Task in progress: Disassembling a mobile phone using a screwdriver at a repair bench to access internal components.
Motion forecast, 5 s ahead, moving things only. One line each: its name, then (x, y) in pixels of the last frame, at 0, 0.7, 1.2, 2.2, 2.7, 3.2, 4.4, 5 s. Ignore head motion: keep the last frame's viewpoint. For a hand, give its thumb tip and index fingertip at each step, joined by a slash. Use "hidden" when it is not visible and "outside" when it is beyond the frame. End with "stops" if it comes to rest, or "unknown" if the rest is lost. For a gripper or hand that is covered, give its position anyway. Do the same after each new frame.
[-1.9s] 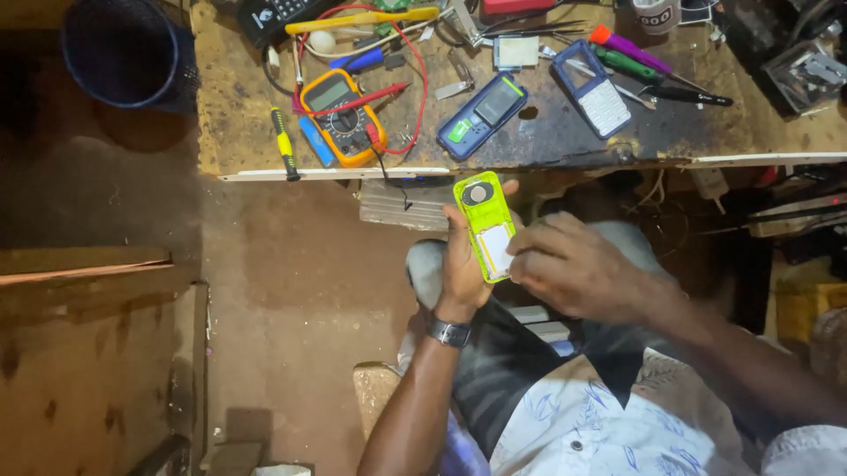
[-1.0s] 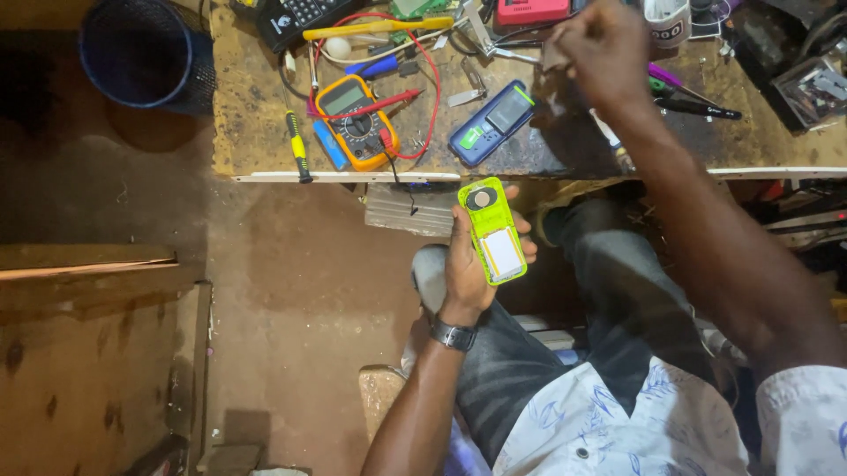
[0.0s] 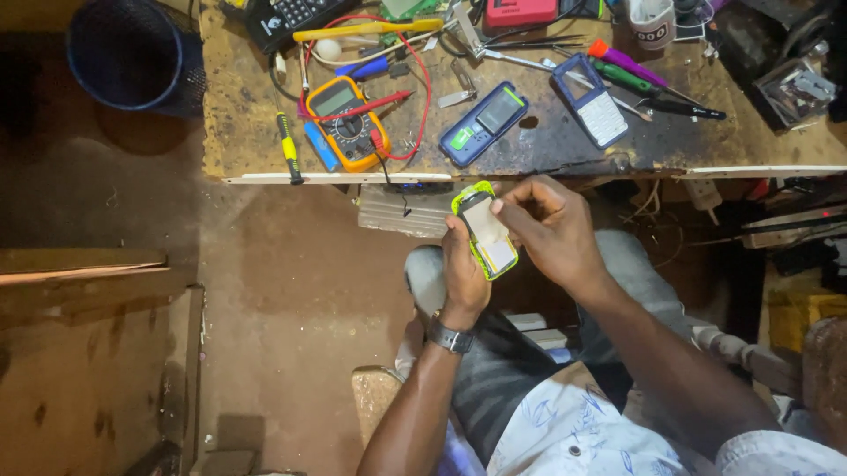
lime green phone body: (484, 231) (492, 242) (506, 248) (501, 240) (491, 236) (501, 239) (481, 237) (497, 246)
small off-white screen backing plate: (482, 218) (490, 225) (502, 232) (498, 219) (486, 213) (498, 215) (473, 214) (492, 224)
yellow toothbrush: (368, 30) (368, 30) (368, 30) (368, 30) (368, 30) (368, 30) (467, 4) (557, 209)
left hand: (446, 218)/(486, 197) (453, 232)/(483, 221) (482, 230)/(501, 234) (487, 226)/(501, 224) (484, 214)/(493, 212) (495, 218)/(505, 212) (451, 215)/(492, 200) (460, 218)/(517, 213)
right hand: (498, 206)/(504, 209) (496, 211)/(513, 205) (507, 217)/(507, 206) (511, 217)/(505, 197) (693, 56)/(680, 50) (772, 3)/(792, 14) (452, 16)/(450, 9) (584, 237)/(585, 213)

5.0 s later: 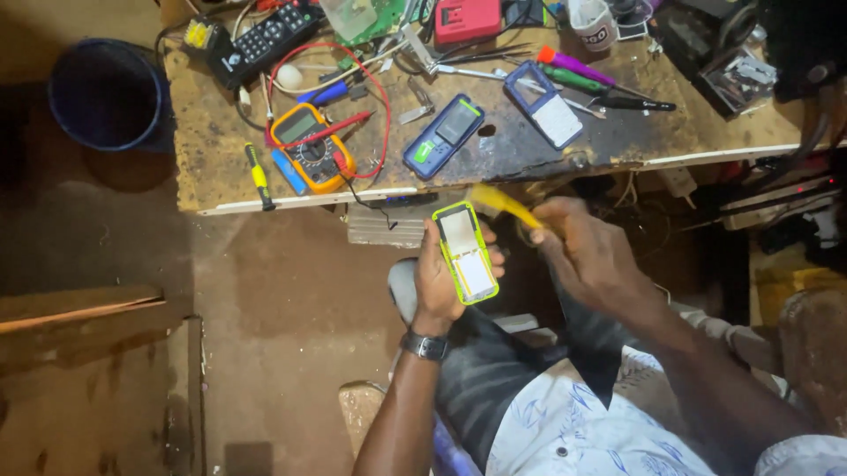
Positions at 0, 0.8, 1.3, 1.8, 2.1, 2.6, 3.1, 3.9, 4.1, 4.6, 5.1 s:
lime green phone body: (466, 253) (470, 257) (454, 255) (456, 253) (456, 257) (459, 255) (444, 249) (454, 250) (457, 252) (459, 260) (461, 259)
small off-white screen backing plate: (458, 231) (467, 239) (449, 233) (452, 231) (453, 233) (458, 230) (437, 225) (449, 224) hidden hidden hidden
yellow toothbrush: (516, 212) (483, 229) (501, 220) (509, 211) (472, 235) (473, 236) (458, 292) (457, 238) (446, 203) (458, 222) (450, 236)
left hand: (428, 228)/(482, 219) (436, 221)/(491, 223) (420, 227)/(476, 225) (403, 237)/(473, 222) (393, 234)/(470, 200) (391, 230)/(472, 199) (413, 220)/(452, 202) (422, 223)/(467, 218) (424, 226)/(469, 219) (434, 220)/(481, 234) (443, 224)/(479, 228)
right hand: (543, 237)/(541, 213) (506, 254)/(511, 251) (520, 237)/(527, 237) (530, 234)/(539, 231) (494, 246)/(512, 247) (497, 246)/(484, 236) (465, 293)/(460, 269) (466, 242)/(462, 233) (455, 214)/(448, 198) (464, 205)/(478, 189) (451, 228)/(463, 206)

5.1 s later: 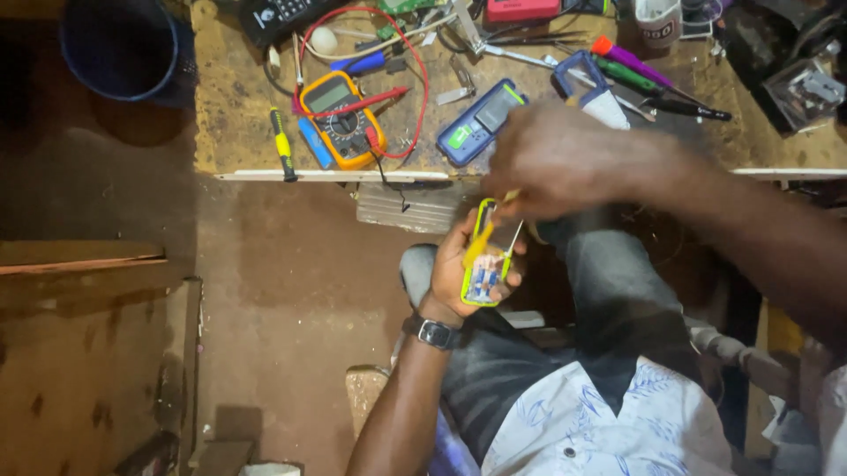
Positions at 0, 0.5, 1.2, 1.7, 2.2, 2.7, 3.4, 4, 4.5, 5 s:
lime green phone body: (488, 253) (482, 244) (489, 246) (491, 247) (479, 235) (474, 230) (456, 225) stops
yellow toothbrush: (488, 230) (489, 247) (524, 211) (529, 221) (543, 192) (538, 261) (543, 277) (545, 277) (520, 297) (517, 293)
left hand: (472, 214)/(512, 222) (455, 207)/(499, 216) (459, 208)/(508, 212) (457, 219)/(489, 206) (486, 233)/(463, 189) (489, 239)/(447, 193) (470, 228)/(424, 186) (466, 229)/(430, 198) (461, 230)/(428, 199) (458, 228)/(431, 201)
right hand: (492, 222)/(506, 200) (499, 241)/(524, 219) (503, 218)/(511, 207) (510, 225)/(507, 197) (545, 226)/(528, 208) (549, 292)/(539, 259) (552, 306)/(542, 289) (557, 299)/(543, 289) (535, 310)/(522, 303) (530, 307)/(519, 301)

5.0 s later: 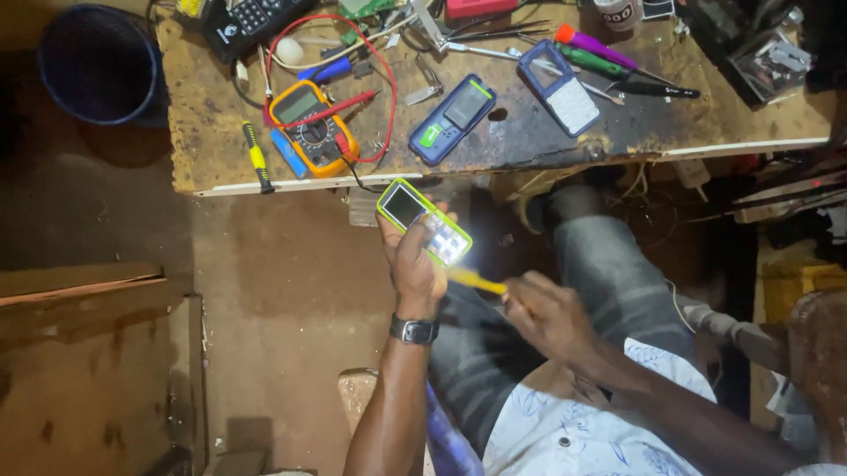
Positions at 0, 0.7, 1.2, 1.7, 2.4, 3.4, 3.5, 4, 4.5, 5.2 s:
lime green phone body: (425, 223) (429, 213) (440, 210) (452, 213) (456, 200) (447, 198) (447, 198) (448, 198) (441, 206) (441, 204)
yellow toothbrush: (491, 287) (550, 102) (548, 61) (546, 17) stops
blue phone front cover with keypad: (559, 87) (559, 87) (559, 87) (559, 87) (559, 87) (563, 85) (562, 86) (498, 181) (445, 194) (441, 200)
left hand: (433, 227)/(404, 202) (440, 215)/(410, 187) (448, 214)/(419, 179) (465, 215)/(423, 171) (473, 225)/(455, 179) (469, 241)/(436, 169) (469, 240)/(435, 169) (471, 242)/(437, 175) (421, 211)/(437, 184) (418, 210)/(435, 190)
right hand: (508, 299)/(498, 295) (579, 137)/(569, 110) unknown

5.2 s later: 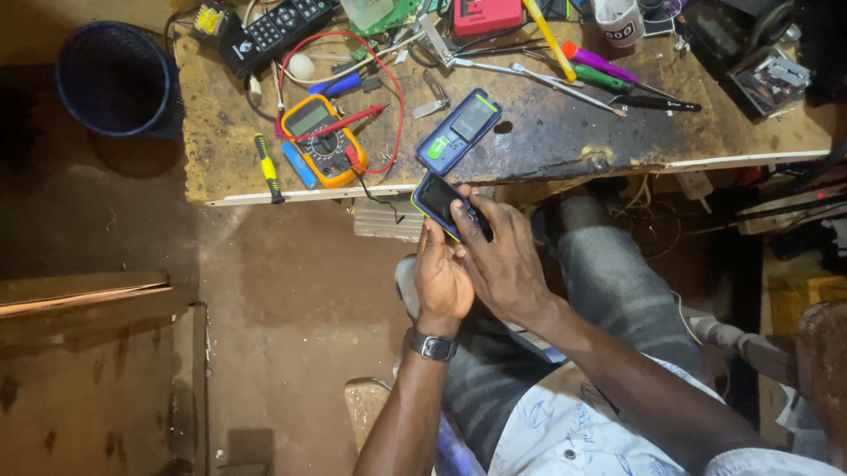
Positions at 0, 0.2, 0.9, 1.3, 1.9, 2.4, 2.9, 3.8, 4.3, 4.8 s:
lime green phone body: (449, 213) (452, 213) (488, 230) (496, 236) (450, 230) (449, 234) (448, 236) (452, 235) (450, 234) (423, 221)
blue phone front cover with keypad: (451, 209) (457, 209) (501, 232) (514, 235) (455, 228) (453, 233) (452, 232) (457, 230) (458, 228) hidden
left hand: (426, 219)/(444, 199) (429, 216)/(452, 191) (483, 244)/(493, 218) (491, 253)/(499, 235) (452, 228)/(450, 208) (436, 225)/(445, 205) (407, 229)/(441, 198) (400, 228)/(437, 206) (408, 221)/(439, 207) (413, 216)/(432, 198)
right hand: (458, 247)/(455, 206) (460, 249)/(454, 206) (504, 214)/(481, 199) (500, 230)/(486, 213) (480, 245)/(477, 237) (479, 257)/(475, 240) (472, 265)/(472, 239) (471, 250)/(483, 219) (492, 244)/(496, 234) (487, 151)/(495, 138)

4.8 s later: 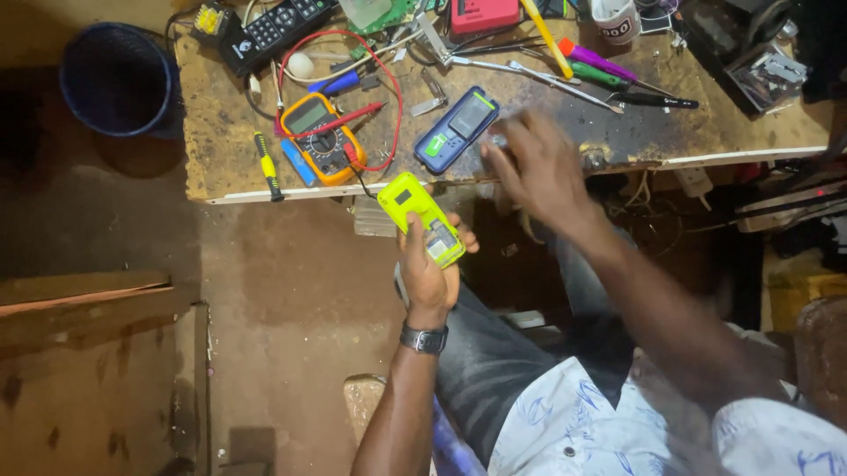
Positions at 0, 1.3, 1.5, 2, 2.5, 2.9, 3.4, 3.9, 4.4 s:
lime green phone body: (422, 221) (424, 221) (433, 223) (445, 223) (444, 222) (446, 226) (459, 225) stops
black and green phone battery: (471, 115) (473, 103) (478, 174) (455, 236) (493, 229) (478, 256) (467, 242) (465, 243) hidden
left hand: (412, 216)/(431, 198) (402, 216)/(448, 195) (398, 218)/(457, 198) (407, 217)/(458, 209) (410, 215)/(468, 197) (413, 219)/(457, 196) (422, 215)/(469, 206) (426, 216)/(470, 197) (437, 219)/(442, 201)
right hand: (484, 151)/(492, 138) (483, 96)/(491, 82) (486, 176)/(479, 144) (461, 229)/(443, 215) (488, 233)/(470, 223) (487, 256)/(463, 247) (471, 234)/(456, 218) (468, 245)/(461, 225) (471, 255)/(467, 231)

